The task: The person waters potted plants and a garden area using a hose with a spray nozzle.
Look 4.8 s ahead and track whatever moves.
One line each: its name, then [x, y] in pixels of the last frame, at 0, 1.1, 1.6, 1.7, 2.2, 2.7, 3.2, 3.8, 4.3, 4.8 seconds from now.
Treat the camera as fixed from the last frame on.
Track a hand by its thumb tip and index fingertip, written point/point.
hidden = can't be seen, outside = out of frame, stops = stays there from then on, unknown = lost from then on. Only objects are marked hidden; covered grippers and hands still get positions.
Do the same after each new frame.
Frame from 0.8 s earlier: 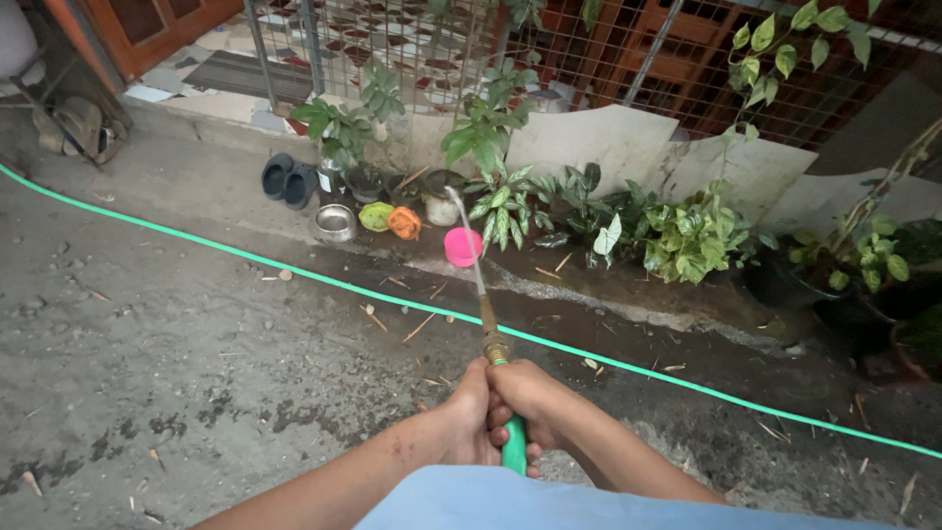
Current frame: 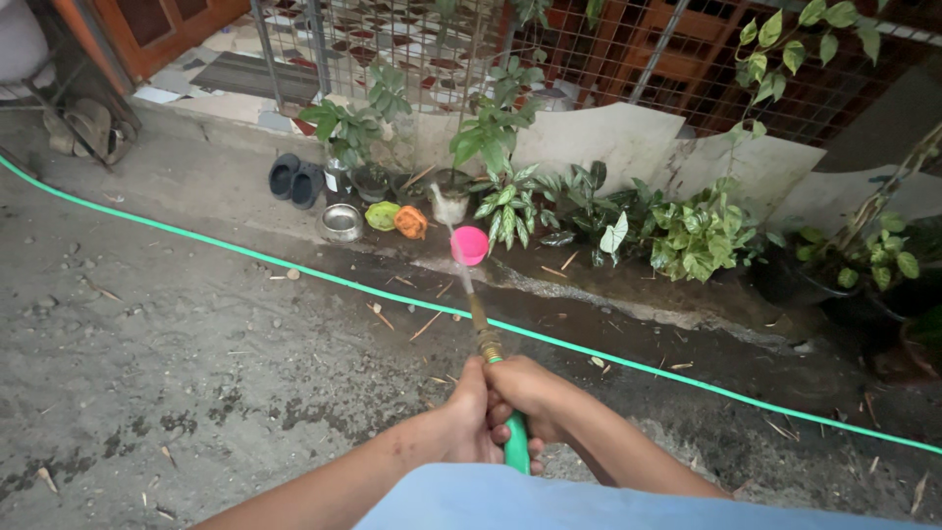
left hand: [477, 358]/[505, 402] [486, 370]/[513, 416] [481, 371]/[510, 418] [481, 371]/[508, 417] [478, 369]/[506, 414] [481, 367]/[508, 411] [478, 365]/[506, 411] [475, 356]/[514, 395] [477, 357]/[518, 387] [483, 358]/[531, 389]
right hand: [480, 370]/[491, 392] [490, 383]/[501, 407] [490, 381]/[499, 406] [488, 383]/[497, 405] [487, 382]/[493, 406] [486, 375]/[494, 405] [483, 375]/[491, 402] [480, 367]/[495, 392] [478, 367]/[501, 386] [496, 376]/[513, 390]

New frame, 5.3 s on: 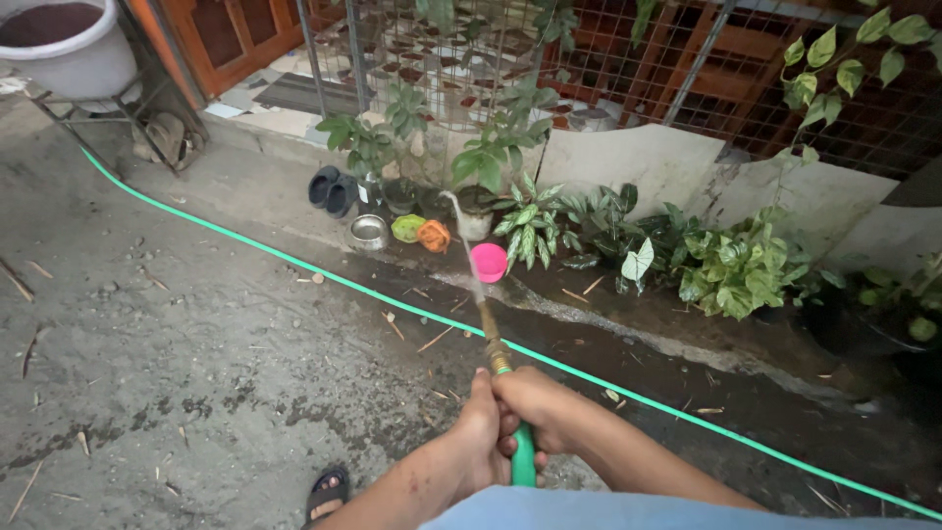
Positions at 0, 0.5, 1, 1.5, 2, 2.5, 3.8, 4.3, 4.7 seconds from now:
green hose with brass spray nozzle: [499, 358] [482, 355] stops
left hand: [482, 373]/[529, 408] [468, 372]/[509, 404] [462, 371]/[499, 401] stops

